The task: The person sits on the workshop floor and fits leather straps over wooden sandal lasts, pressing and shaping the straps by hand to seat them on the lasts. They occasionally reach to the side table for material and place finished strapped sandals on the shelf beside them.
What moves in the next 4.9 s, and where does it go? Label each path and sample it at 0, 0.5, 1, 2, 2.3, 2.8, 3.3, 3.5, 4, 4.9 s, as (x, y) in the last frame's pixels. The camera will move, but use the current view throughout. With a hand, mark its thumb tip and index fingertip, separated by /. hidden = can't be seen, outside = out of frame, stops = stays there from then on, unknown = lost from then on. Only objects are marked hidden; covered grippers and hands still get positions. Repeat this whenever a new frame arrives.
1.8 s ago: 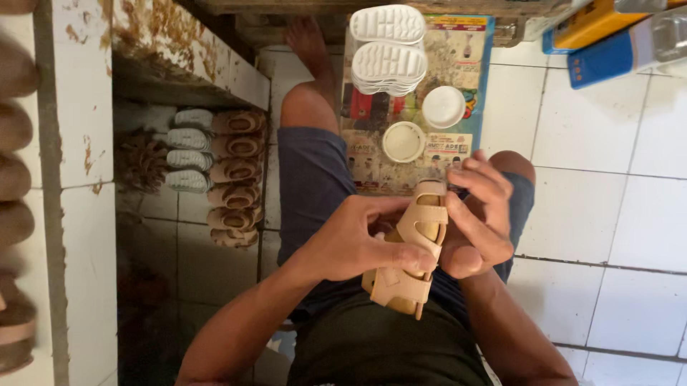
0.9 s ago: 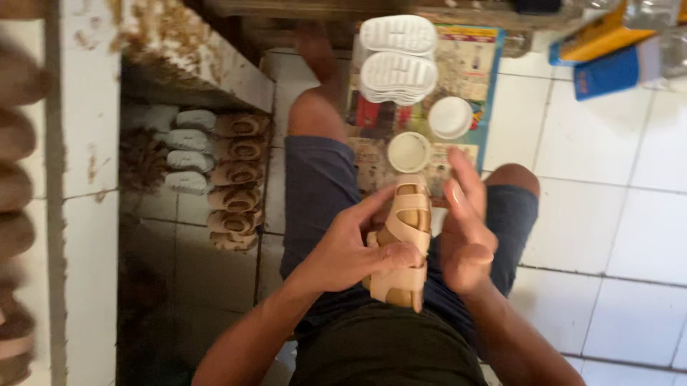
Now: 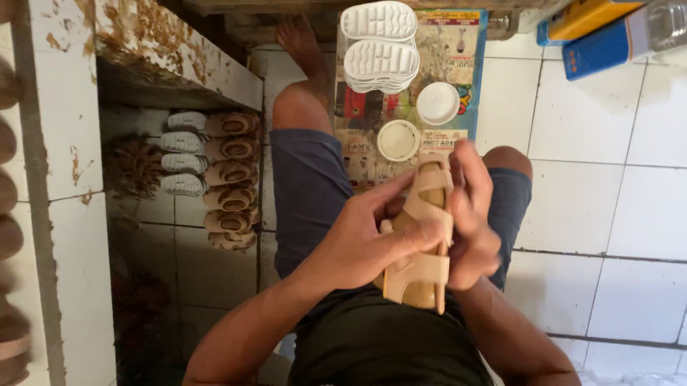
tan strapped sandal on wooden last: (421, 236) (412, 215) (406, 206) (416, 225) (418, 219) (416, 224) (419, 231) (421, 238) (429, 256) (446, 255)
left hand: (431, 231)/(428, 172) (422, 203)/(420, 165) (414, 186)/(416, 165) (420, 183)/(442, 200) (411, 179)/(439, 198) (430, 232)/(412, 156) (432, 231)/(411, 160) (435, 244)/(422, 167) (445, 276)/(435, 183) (451, 307)/(451, 203)
right hand: (490, 267)/(459, 211) (432, 246)/(440, 207) (468, 312)/(434, 234) (471, 312)/(423, 235) (452, 321)/(436, 256) (478, 337)/(440, 248) (489, 319)/(450, 237) (490, 319)/(458, 236) (508, 315)/(484, 234) (532, 318)/(488, 240)

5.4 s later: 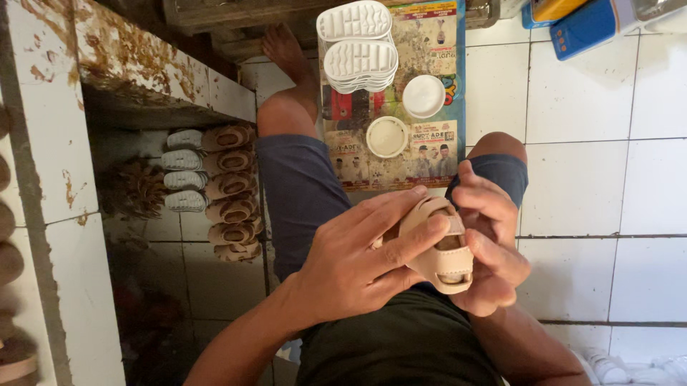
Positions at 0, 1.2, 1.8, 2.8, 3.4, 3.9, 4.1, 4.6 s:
tan strapped sandal on wooden last: (437, 244) (322, 212) (397, 201) (355, 183) (153, 364) outside outside outside
left hand: (436, 275)/(447, 218) (277, 180)/(338, 170) (377, 158)/(396, 183) (301, 144)/(350, 112) (285, 206)/(309, 184) (357, 182)/(361, 175) (342, 181)/(350, 177) (259, 178)/(265, 174)
right hand: (526, 300)/(479, 231) (396, 163)/(403, 152) (401, 256)/(420, 178) (415, 327)/(431, 189) (261, 343)/(149, 260) outside (177, 378)/(75, 343) (416, 167)/(420, 119)

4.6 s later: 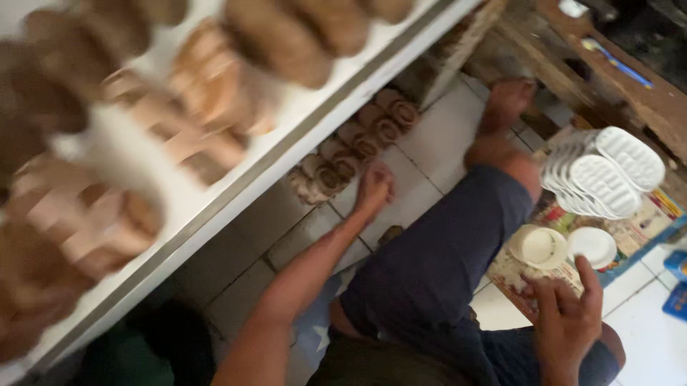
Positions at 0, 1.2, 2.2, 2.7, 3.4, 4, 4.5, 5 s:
tan strapped sandal on wooden last: hidden (477, 253) (527, 379) (529, 370) (530, 375) (532, 342) (530, 353) (540, 340)
left hand: (395, 163)/(396, 163) (499, 283)/(525, 229) outside outside outside outside outside (569, 384)/outside
right hand: (538, 289)/(581, 262) (609, 333)/(576, 298) outside/(651, 371) outside outside outside outside/(619, 382) outside

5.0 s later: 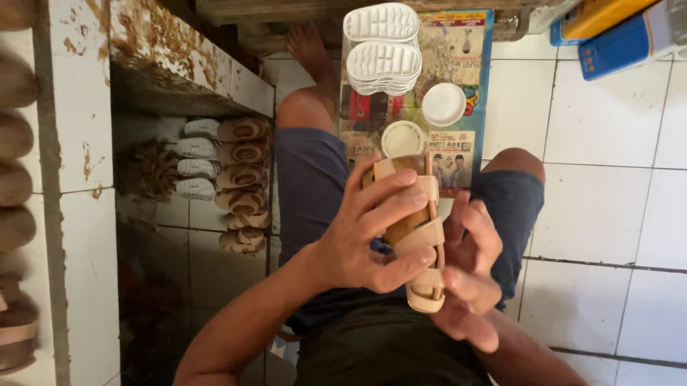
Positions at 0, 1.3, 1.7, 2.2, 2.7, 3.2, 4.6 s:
tan strapped sandal on wooden last: (413, 229) (410, 199) (390, 189) (342, 188) (403, 194) (419, 215) (418, 247)
left hand: (428, 255)/(430, 261) (421, 216)/(423, 200) (403, 213)/(397, 182) (367, 213)/(334, 171) (408, 216)/(401, 172) (424, 242)/(419, 179) (429, 244)/(439, 203)
right hand: (493, 320)/(459, 262) (475, 300)/(442, 225) (440, 228)/(420, 195) (400, 165)/(403, 136) (495, 274)/(439, 198) (448, 229)/(442, 193) (478, 276)/(461, 217)

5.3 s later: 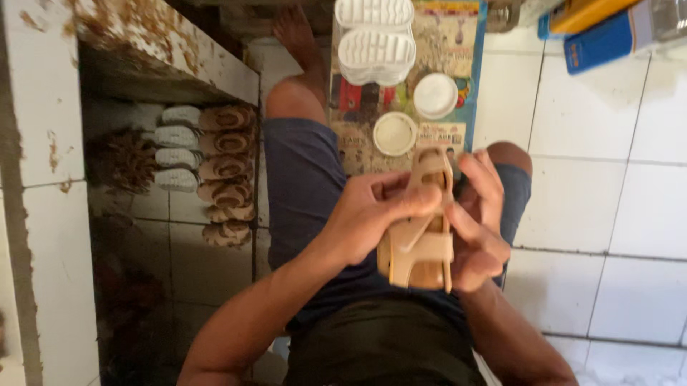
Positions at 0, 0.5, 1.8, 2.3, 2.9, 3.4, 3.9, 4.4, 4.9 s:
tan strapped sandal on wooden last: (421, 223) (416, 213) (418, 223) (418, 219) (414, 226) (372, 193) (369, 195) (405, 216) (411, 221)
left hand: (427, 197)/(435, 183) (415, 176)/(432, 186) (416, 178)/(443, 189) (407, 173)/(444, 185) (421, 218)/(423, 175) (347, 167)/(381, 158) (361, 184)/(355, 139) (412, 212)/(396, 146) (419, 221)/(403, 150)
right hand: (467, 268)/(448, 203) (479, 250)/(444, 203) (464, 332)/(436, 264) (452, 341)/(433, 263) (470, 342)/(442, 251) (396, 164)/(402, 136) (443, 180)/(420, 172) (461, 283)/(427, 210) (477, 303)/(452, 226)

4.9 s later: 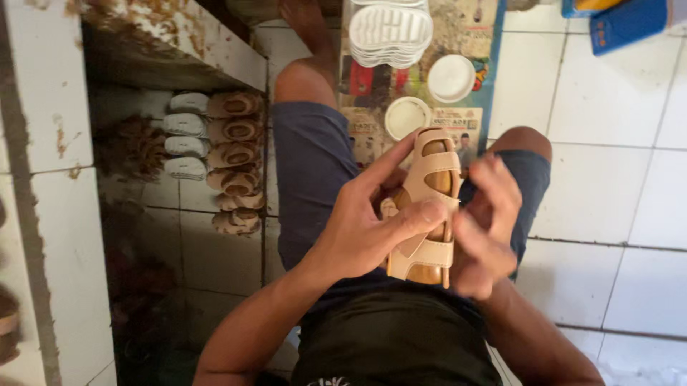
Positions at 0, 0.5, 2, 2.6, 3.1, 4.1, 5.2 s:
tan strapped sandal on wooden last: (425, 209) (436, 233) (451, 239) (456, 239) (447, 244) (329, 189) (403, 189)
left hand: (435, 210)/(418, 135) (450, 247)/(439, 149) (449, 282)/(456, 183) (442, 272)/(469, 209) (434, 265)/(475, 242) (283, 158)/(343, 146) (380, 151)/(405, 165)
right hand: (495, 294)/(469, 214) (493, 281)/(480, 207) (526, 300)/(494, 224) (543, 320)/(504, 236) (555, 347)/(486, 250) (413, 158)/(422, 140) (393, 270)/(401, 173)

